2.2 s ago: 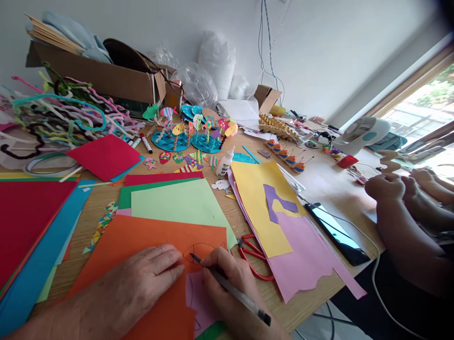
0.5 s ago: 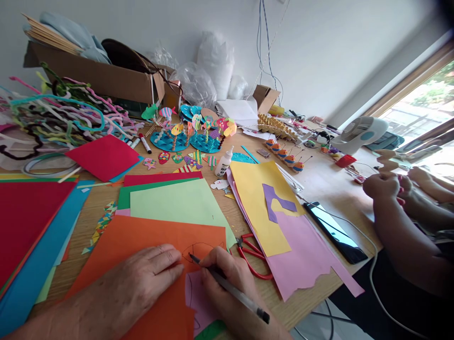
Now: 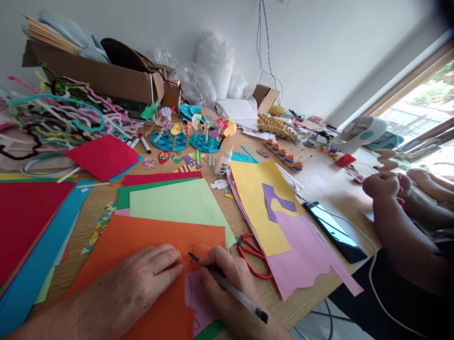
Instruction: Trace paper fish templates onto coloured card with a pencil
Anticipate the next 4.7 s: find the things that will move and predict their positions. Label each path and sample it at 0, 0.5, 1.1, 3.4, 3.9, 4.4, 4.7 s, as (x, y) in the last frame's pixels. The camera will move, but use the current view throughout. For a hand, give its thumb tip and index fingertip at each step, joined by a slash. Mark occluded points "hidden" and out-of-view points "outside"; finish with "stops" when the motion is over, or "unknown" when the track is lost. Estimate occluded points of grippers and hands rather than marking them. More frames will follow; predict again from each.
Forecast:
pen with black tip: (228, 286) (229, 286) (228, 286) (223, 236) (220, 232) stops
left hand: (164, 258)/(179, 280) (165, 258)/(179, 281) (165, 257)/(180, 280) outside/(67, 313) outside/(79, 304) (36, 320)/(65, 265) (46, 302)/(74, 262)
right hand: (209, 269)/(205, 277) (209, 270)/(204, 276) (209, 270)/(204, 276) (218, 238)/(208, 222) stops

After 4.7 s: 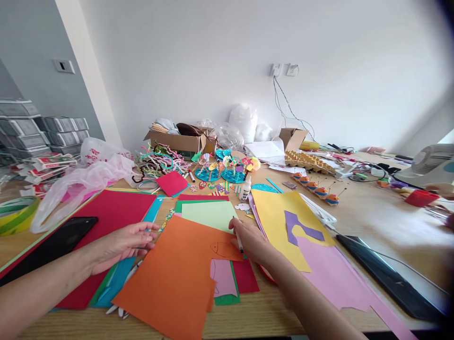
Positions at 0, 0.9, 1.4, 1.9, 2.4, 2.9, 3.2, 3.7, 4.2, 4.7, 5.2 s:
pen with black tip: (238, 239) (239, 239) (239, 239) (283, 241) (285, 275) (253, 274) (246, 277) (247, 281) (247, 282) (246, 278) (250, 286)
orange card sheet: (176, 271) (179, 269) (182, 268) (198, 218) (207, 218) (197, 232) (195, 231) (193, 232) (196, 235) stops
right hand: (237, 241)/(230, 230) (237, 240)/(229, 231) (237, 240)/(230, 232) (254, 228)/(257, 231) (254, 257)/(261, 249) (238, 266)/(239, 256) (239, 268)/(234, 260) (239, 271)/(233, 261) (240, 275)/(234, 264) (238, 269)/(232, 261) (242, 268)/(236, 267)

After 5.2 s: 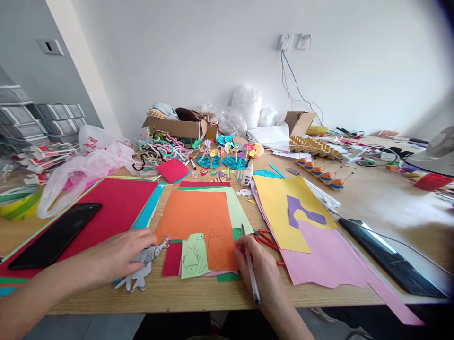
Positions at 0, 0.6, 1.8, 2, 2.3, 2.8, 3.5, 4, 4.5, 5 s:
pen with black tip: (250, 265) (252, 266) (253, 267) (252, 266) (253, 264) (265, 267) (257, 253) (246, 258) (246, 270) (259, 282)
small paper fish template: hidden hidden (149, 250) (150, 238) (158, 234) (220, 239) (238, 237) (231, 243) (229, 247) (230, 252)
left hand: (135, 260)/(153, 253) (144, 256)/(160, 253) (140, 256)/(159, 250) (144, 250)/(159, 244) (155, 243)/(165, 232) (208, 239)/(241, 229) (216, 225)/(234, 229) (216, 236)/(232, 246) (218, 242)/(230, 250) (214, 246)/(230, 254)
right hand: (243, 249)/(236, 248) (244, 250)/(238, 250) (242, 250)/(238, 251) (242, 249)/(238, 252) (242, 248)/(239, 251) (243, 247)/(244, 246) (246, 244)/(246, 238) (241, 249)/(237, 242) (240, 254)/(235, 252) (248, 263)/(243, 260)

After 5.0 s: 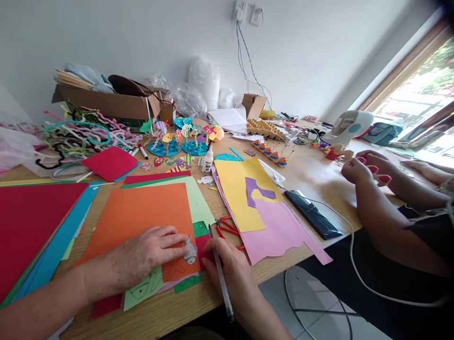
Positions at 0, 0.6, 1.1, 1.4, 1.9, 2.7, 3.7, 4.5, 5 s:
pen with black tip: (221, 276) (212, 273) (212, 277) (211, 275) (212, 274) (222, 267) (220, 268) (222, 268) (215, 271)
small paper fish template: (190, 251) (189, 254) (188, 255) (188, 257) (188, 257) (190, 256) (78, 273) hidden hidden
left hand: (171, 251)/(191, 254) (163, 247)/(188, 253) (166, 258)/(192, 259) (163, 266)/(189, 262) (169, 256)/(179, 264) (180, 252)/(191, 254) (82, 262)/(97, 268) (86, 251)/(108, 235) (132, 201)/(136, 192)
right hand: (210, 258)/(204, 258) (201, 261)/(192, 255) (201, 261)/(193, 261) (201, 259)/(193, 259) (201, 261)/(195, 257) (208, 254)/(205, 254) (205, 252)/(203, 257) (206, 252)/(205, 257) (206, 263)/(199, 253)

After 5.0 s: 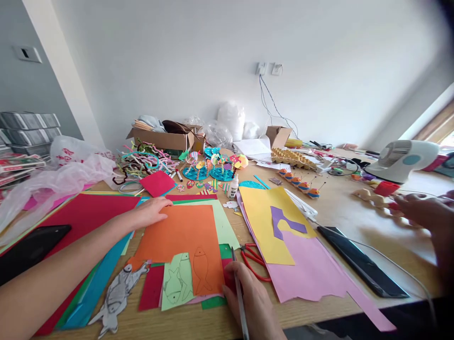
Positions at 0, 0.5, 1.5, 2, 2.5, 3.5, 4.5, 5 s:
pen with black tip: (240, 297) (239, 286) (254, 294) (247, 306) (185, 283) (140, 282) (141, 280) (144, 274)
bunch of paper fish templates: (117, 295) (117, 295) (117, 295) (113, 299) (109, 302) (104, 304) (106, 272) (113, 279)
left hand: (170, 215)/(173, 208) (196, 209)/(198, 203) (158, 235)/(164, 236) unknown
right hand: (230, 287)/(224, 274) (233, 291)/(226, 275) (240, 284)/(236, 278) (231, 289)/(228, 289) (174, 280)/(164, 265) (137, 274)/(126, 273) (142, 272)/(131, 265) (146, 267)/(137, 260)

